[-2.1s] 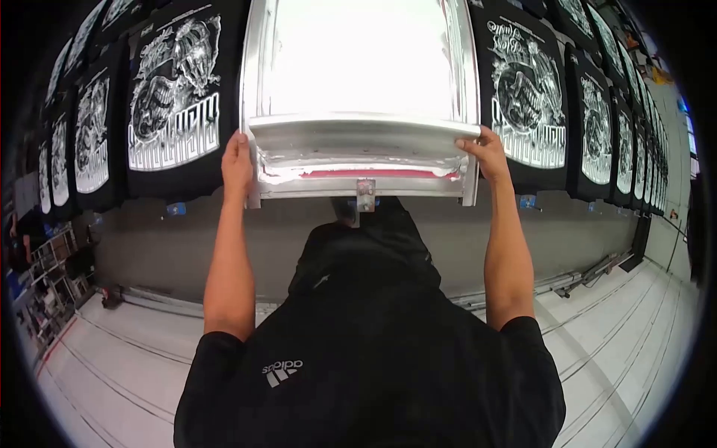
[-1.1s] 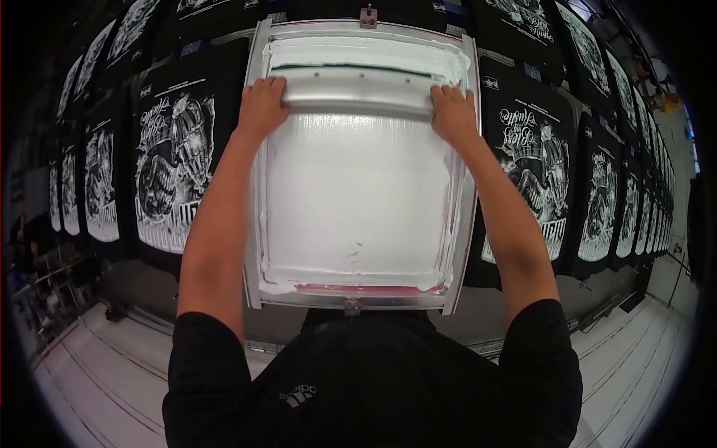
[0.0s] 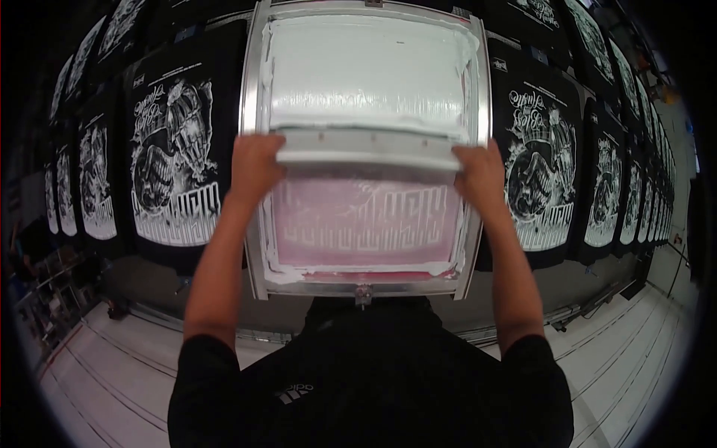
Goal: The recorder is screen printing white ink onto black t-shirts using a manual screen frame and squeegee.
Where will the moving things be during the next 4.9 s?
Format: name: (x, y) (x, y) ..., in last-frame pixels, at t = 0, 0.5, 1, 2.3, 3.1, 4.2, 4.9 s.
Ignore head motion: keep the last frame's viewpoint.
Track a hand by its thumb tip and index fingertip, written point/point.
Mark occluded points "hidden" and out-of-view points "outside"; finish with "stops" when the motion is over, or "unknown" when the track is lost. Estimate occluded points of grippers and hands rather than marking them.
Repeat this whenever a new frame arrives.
aluminum screen printing frame: (365, 143) (365, 143) (365, 143) (367, 143) (369, 140) (421, 149) (523, 164)
aluminum-handled squeegee: (369, 152) (362, 69) (367, 283) (359, 3) (366, 282) (426, 261) (530, 236)
left hand: (277, 161)/(283, 143) (276, 82)/(265, 69) (284, 295)/(288, 283) (363, 315)/(357, 319) (370, 297)/(366, 301) (280, 256)/(281, 240) (450, 234)/(435, 223)
right hand: (465, 170)/(456, 150) (467, 90)/(457, 74) (453, 293)/(444, 275) (441, 20)/(429, 6) (414, 291)/(401, 279) (512, 270)/(516, 256) (581, 247)/(582, 236)

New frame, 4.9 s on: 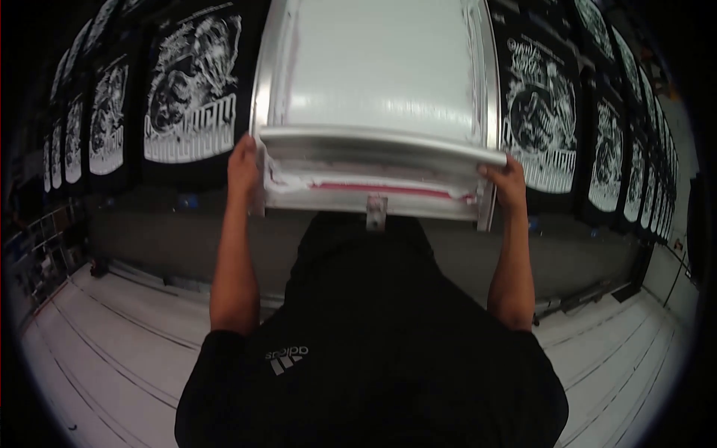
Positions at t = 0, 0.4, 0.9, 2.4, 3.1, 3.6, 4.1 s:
aluminum-handled squeegee: (381, 150) (378, 145) (380, 183) (376, 193) outside (378, 185) (379, 120)
left hand: (249, 140)/(251, 137) (257, 135)/(257, 130) (303, 177)/(295, 155) (290, 200)/(296, 181) outside (288, 194)/(295, 177) (295, 127)/(302, 112)
right hand: (480, 170)/(483, 157) (470, 171)/(473, 157) (472, 200)/(467, 183) (465, 212)/(455, 194) (464, 7)/outside (468, 200)/(458, 184) (466, 147)/(457, 129)

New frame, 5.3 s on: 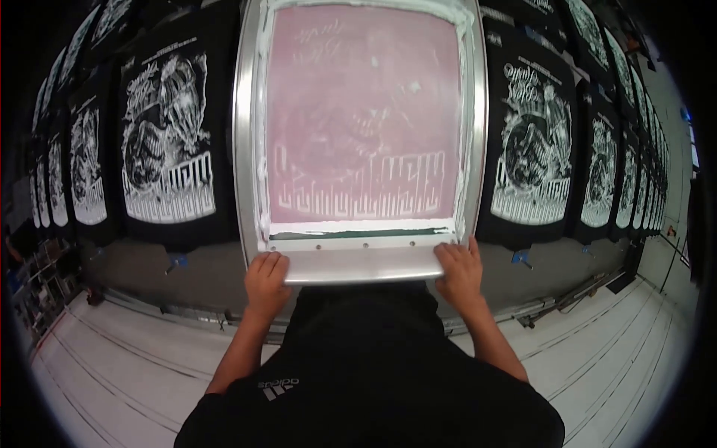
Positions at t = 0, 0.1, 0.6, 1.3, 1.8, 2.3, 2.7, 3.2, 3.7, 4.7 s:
aluminum screen printing frame: (363, 121) (363, 121) (363, 121) (365, 122) (365, 108) (360, 103) (356, 110) (467, 121) (521, 134) (519, 141)
aluminum-handled squeegee: (363, 259) (365, 213) outside outside (365, 178) (366, 250) (363, 201) (478, 222) (530, 216) (522, 197)
left hand: (278, 266)/(284, 253) (274, 226)/(281, 213) (286, 2)/outside (365, 284)/(357, 293) (370, 270)/(362, 279) (368, 267)/(351, 277) (220, 218)/(221, 217) (354, 218)/(347, 206) (455, 209)/(440, 199) (465, 199)/(448, 187)
right hand: (444, 271)/(439, 250) (449, 233)/(444, 212) (455, 14)/(442, 2) outside (420, 183)/(403, 166) (428, 259)/(421, 241) (456, 216)/(458, 202) (549, 238)/(552, 225) (579, 225)/(579, 214) (575, 217)/(575, 207)

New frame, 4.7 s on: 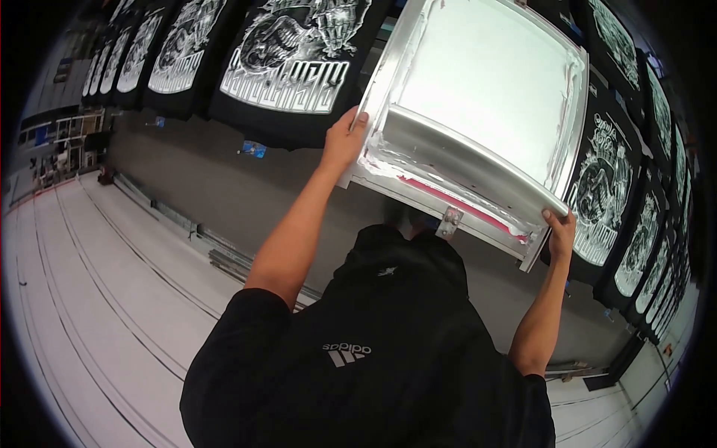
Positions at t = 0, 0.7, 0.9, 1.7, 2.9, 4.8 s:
aluminum-handled squeegee: (473, 165) (456, 191) (494, 127) (479, 160) (520, 18) (456, 204)
left hand: (366, 113)/(360, 107) (384, 154)/(393, 147) (417, 84)/(421, 72) (389, 136)/(400, 116) outside (369, 189)/(384, 176)
right hand: (545, 213)/(550, 203) (532, 243)/(531, 227) (562, 192)/(559, 179) (548, 212)/(546, 192) (579, 63)/(573, 50) (523, 249)/(519, 226)

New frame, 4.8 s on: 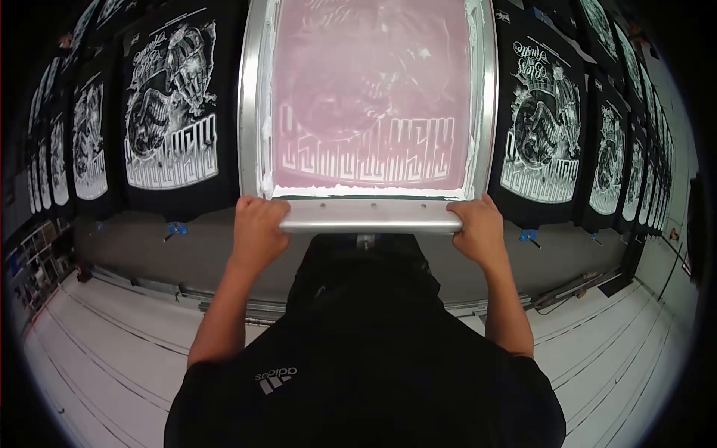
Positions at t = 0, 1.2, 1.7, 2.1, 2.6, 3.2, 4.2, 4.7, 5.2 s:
aluminum screen printing frame: (371, 90) (371, 90) (377, 90) (374, 85) (377, 90) (422, 89) (529, 123) (539, 136) (542, 129)
aluminum-handled squeegee: (370, 215) outside outside (372, 219) (367, 199) (433, 202) (534, 185) (526, 193) (542, 208)
left hand: (279, 235)/(286, 219) (345, 247)/(332, 251) (373, 252)/(362, 260) (373, 241)/(368, 248) (352, 245)/(331, 252) (281, 200)/(277, 189) (459, 171)/(445, 161) (474, 192)/(462, 182) (558, 351)/(563, 336)
right hand: (464, 230)/(453, 207) outside outside (426, 233)/(413, 219) (471, 217)/(473, 200) (525, 217)/(527, 201) (582, 208)/(582, 196) (579, 214)/(581, 206) (588, 228)/(589, 215)

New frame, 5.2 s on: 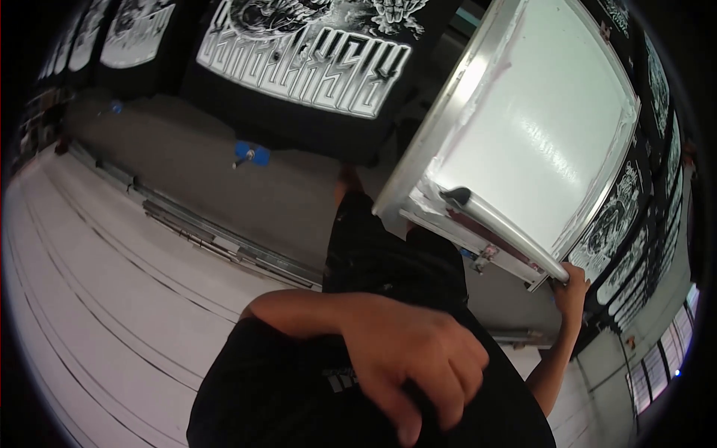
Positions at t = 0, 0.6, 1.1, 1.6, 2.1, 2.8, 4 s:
aluminum-handled squeegee: (510, 232) (516, 265) (513, 248) (492, 230) (546, 208) (566, 129) (582, 68)
left hand: (409, 440)/(434, 420) (163, 325)/(196, 308) outside (451, 238)/(474, 216) (507, 163)/(508, 145) (502, 76)/(519, 64) (530, 9)/(537, 2)
right hand: (556, 281)/(563, 266) (558, 295)/(559, 280) (558, 286)/(562, 273) (544, 282)/(546, 268) (570, 259)/(571, 244) (595, 184)/(599, 173) (614, 129)/(615, 111)

